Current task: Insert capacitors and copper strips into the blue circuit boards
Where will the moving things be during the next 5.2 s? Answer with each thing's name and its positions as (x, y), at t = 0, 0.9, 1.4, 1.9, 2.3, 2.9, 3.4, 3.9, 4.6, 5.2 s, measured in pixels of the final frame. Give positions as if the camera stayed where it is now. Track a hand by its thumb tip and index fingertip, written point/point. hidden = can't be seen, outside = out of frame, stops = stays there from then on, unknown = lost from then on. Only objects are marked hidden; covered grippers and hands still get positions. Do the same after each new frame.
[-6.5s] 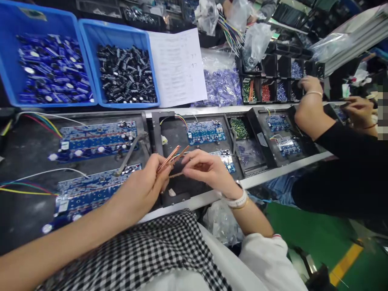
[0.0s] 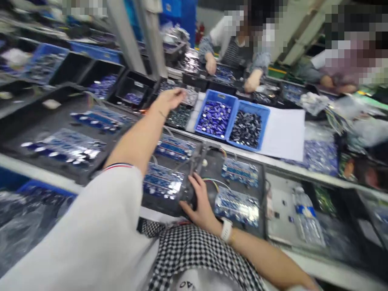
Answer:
black tray with two blue circuit boards: (232, 188) (197, 174) stops
right hand: (181, 204)/(189, 178) (226, 167)/(227, 165) (237, 158)/(237, 161) (235, 156)/(236, 160) (237, 158)/(236, 159) (237, 159)/(234, 162) (237, 159)/(234, 162) (227, 167)/(225, 167) (235, 192)/(233, 194) (233, 191)/(233, 195)

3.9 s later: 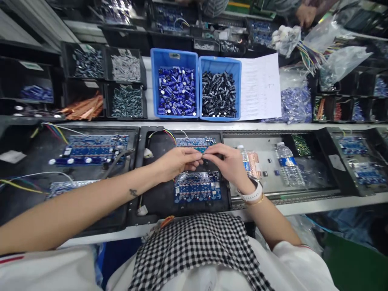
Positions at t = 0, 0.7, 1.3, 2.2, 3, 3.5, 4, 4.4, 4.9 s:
handful of black capacitors: hidden hidden (221, 94) (174, 153) (202, 177) stops
left hand: (200, 153)/(199, 156) (234, 111)/(235, 99) (233, 96)/(234, 89) (183, 140)/(181, 145) (206, 161)/(206, 164) (205, 163)/(206, 163) (205, 165)/(207, 171) (208, 166)/(211, 167) (206, 163)/(208, 167)
right hand: (205, 158)/(203, 158) (222, 176)/(220, 178) (220, 175)/(221, 178) (224, 103)/(220, 104) (210, 147)/(208, 148) (211, 149)/(207, 150) (213, 158)/(209, 157) (212, 156)/(209, 156) (210, 163)/(206, 157)

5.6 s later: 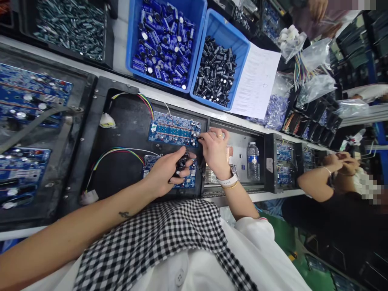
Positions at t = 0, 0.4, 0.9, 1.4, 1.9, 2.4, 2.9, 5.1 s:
handful of black capacitors: (182, 163) (184, 173) (176, 188) (164, 192) (169, 216) (166, 210) (167, 217) hidden
left hand: (187, 148)/(194, 157) (192, 151)/(192, 167) (183, 178)/(184, 181) (173, 181)/(172, 181) (181, 205)/(186, 204) (177, 193)/(182, 199) (180, 203)/(186, 204) (206, 55)/(200, 35)
right hand: (201, 138)/(198, 138) (194, 157)/(194, 154) (203, 147)/(202, 145) (194, 157)/(192, 152) (194, 179)/(188, 177) (191, 185)/(182, 181) (193, 191)/(187, 187) (212, 187)/(208, 181)

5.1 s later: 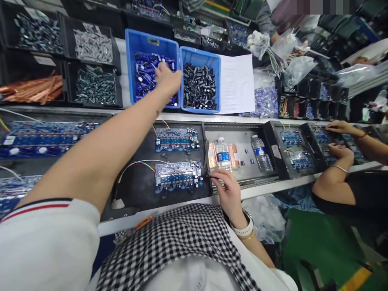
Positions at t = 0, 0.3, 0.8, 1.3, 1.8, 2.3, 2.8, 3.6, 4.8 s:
handful of blue capacitors: hidden hidden hidden hidden (154, 173) (157, 182) (158, 178) (153, 177) (149, 174)
left hand: (182, 76)/(175, 64) (172, 92)/(172, 75) unknown
right hand: (216, 179)/(211, 174) (214, 184)/(208, 181) (209, 185)/(206, 183) (206, 188)/(201, 188) (196, 186)/(189, 181) (180, 151)/(178, 148) (183, 145)/(178, 147) (182, 148)/(172, 149) (166, 151)/(162, 147)

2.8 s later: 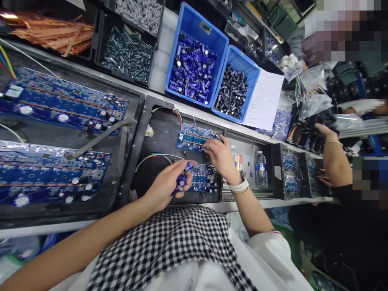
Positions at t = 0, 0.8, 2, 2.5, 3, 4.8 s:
black tray with two blue circuit boards: (290, 173) (290, 173) (290, 173) (290, 173) (290, 173) (265, 169)
handful of blue capacitors: (183, 178) (179, 176) (177, 172) (176, 178) (177, 169) hidden
left hand: (189, 162)/(196, 163) (182, 156)/(189, 166) (181, 157)/(183, 163) (189, 171)/(189, 167) (177, 157)/(185, 157) (252, 165)/(234, 162)
right hand: (208, 148)/(201, 148) (207, 151)/(196, 149) (192, 150)/(187, 144) (183, 146)/(181, 144) (181, 150)/(175, 145) unknown

